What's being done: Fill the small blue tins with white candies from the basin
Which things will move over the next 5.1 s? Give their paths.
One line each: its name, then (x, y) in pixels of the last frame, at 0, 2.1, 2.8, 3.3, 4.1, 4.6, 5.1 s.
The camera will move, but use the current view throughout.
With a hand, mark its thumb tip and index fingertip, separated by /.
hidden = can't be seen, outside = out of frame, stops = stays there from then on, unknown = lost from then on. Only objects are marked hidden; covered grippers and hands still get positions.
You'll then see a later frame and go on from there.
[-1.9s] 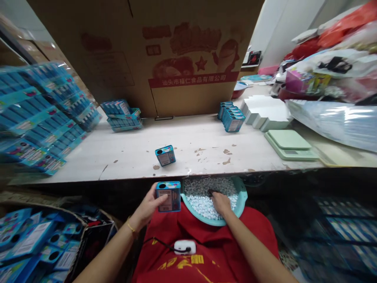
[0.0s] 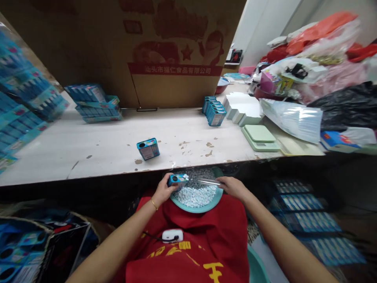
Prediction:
small blue tin: (177, 181) (169, 179) (181, 179) (173, 179) (176, 179) (181, 180) (186, 181)
narrow metal scoop: (209, 182) hidden (191, 176) (206, 187) (195, 178) (190, 176) (193, 181)
left hand: (178, 187)/(176, 177) (171, 183)/(167, 175) (180, 184)/(180, 174) (174, 184)/(171, 175) (178, 184)/(176, 175) (180, 185)/(180, 175) (182, 187)/(185, 178)

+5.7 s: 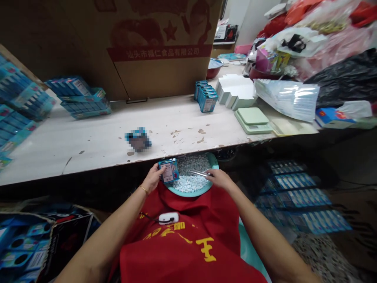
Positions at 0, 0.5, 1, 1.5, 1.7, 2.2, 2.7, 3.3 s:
small blue tin: (169, 171) (168, 171) (160, 172) (171, 169) (174, 169) (169, 170) (168, 164) (166, 141)
narrow metal scoop: (199, 174) (192, 175) (187, 170) (184, 166) (183, 165) (196, 160) (184, 161) (185, 138)
left hand: (166, 167)/(166, 163) (166, 169)/(165, 164) (159, 173)/(158, 167) (172, 173)/(172, 165) (173, 173)/(173, 166) (170, 175)/(166, 168) (171, 169)/(169, 161) (168, 144)/(167, 137)
right hand: (207, 177)/(205, 175) (197, 177)/(195, 175) (193, 174)/(190, 170) (193, 168)/(190, 165) (189, 167)/(190, 166) (206, 163)/(203, 158) (196, 165)/(192, 158) (195, 147)/(192, 139)

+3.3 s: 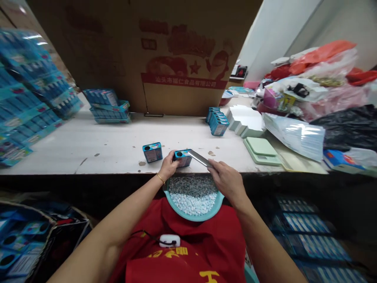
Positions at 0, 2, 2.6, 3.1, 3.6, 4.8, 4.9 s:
small blue tin: (153, 153) (176, 206) (179, 213) (180, 201) (186, 210) (159, 197) (162, 195)
narrow metal scoop: (200, 159) (188, 191) (188, 205) (189, 196) (195, 202) (197, 190) (195, 192)
left hand: (182, 161)/(181, 154) (182, 232)/(178, 189) (186, 242)/(175, 191) (187, 219)/(179, 187) (190, 230)/(181, 188) (158, 195)/(159, 190) (161, 194)/(161, 188)
right hand: (210, 169)/(207, 161) (183, 213)/(183, 197) (173, 235)/(183, 196) (178, 231)/(180, 200) (177, 233)/(183, 203) (202, 194)/(200, 193) (194, 195)/(193, 191)

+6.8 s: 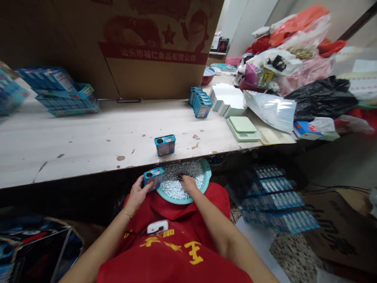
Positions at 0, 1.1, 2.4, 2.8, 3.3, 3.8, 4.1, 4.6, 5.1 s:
small blue tin: (153, 179) (164, 176) (160, 177) (163, 178) (157, 178) (156, 177) (160, 177) (161, 176) (164, 173)
narrow metal scoop: (181, 178) (176, 171) (178, 172) (177, 170) (184, 182) (184, 175) (178, 172) (174, 170) (193, 167)
left hand: (152, 183)/(150, 175) (165, 180)/(166, 173) (164, 180)/(164, 173) (164, 182)/(164, 174) (156, 184)/(155, 176) (155, 182)/(153, 174) (162, 180)/(163, 173) (162, 180)/(163, 173) (160, 179)/(161, 170)
right hand: (180, 182)/(178, 178) (186, 171)/(183, 170) (190, 177)/(186, 172) (183, 173)/(182, 171) (189, 184)/(187, 182) (191, 181)/(188, 175) (190, 177)/(185, 171) (185, 173)/(185, 171) (204, 174)/(200, 167)

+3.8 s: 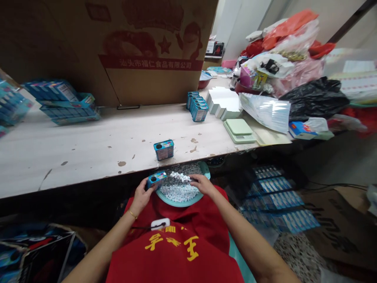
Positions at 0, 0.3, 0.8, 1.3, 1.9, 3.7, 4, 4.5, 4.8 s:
small blue tin: (156, 181) (160, 180) (161, 179) (164, 176) (162, 177) (206, 121) stops
narrow metal scoop: (183, 178) (178, 175) (174, 174) (192, 170) (174, 173) hidden (178, 188) stops
left hand: (155, 185)/(154, 178) (162, 183)/(163, 177) (163, 183)/(163, 176) (161, 182)/(161, 174) (163, 182)/(161, 173) (162, 157)/(155, 146) (67, 231)/(54, 223) outside outside
right hand: (191, 183)/(187, 177) (188, 180)/(184, 174) (183, 176)/(184, 174) (202, 177)/(198, 169) (186, 181)/(183, 171) unknown

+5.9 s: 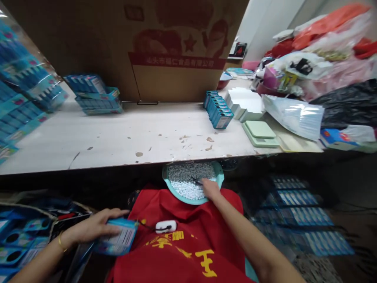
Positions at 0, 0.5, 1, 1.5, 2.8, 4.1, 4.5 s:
small blue tin: (116, 237) (113, 210) (172, 177) (181, 178) (154, 139) hidden (169, 158)
narrow metal scoop: (197, 182) (194, 176) (196, 170) (194, 172) (208, 191) (198, 188) hidden
left hand: (119, 230)/(130, 215) (119, 196)/(127, 191) (169, 180)/(169, 170) (179, 183)/(180, 170) unknown
right hand: (202, 185)/(202, 183) (199, 181)/(196, 176) (207, 177)/(202, 172) (198, 173)/(199, 171) (217, 201)/(214, 194) (206, 198)/(203, 190) unknown

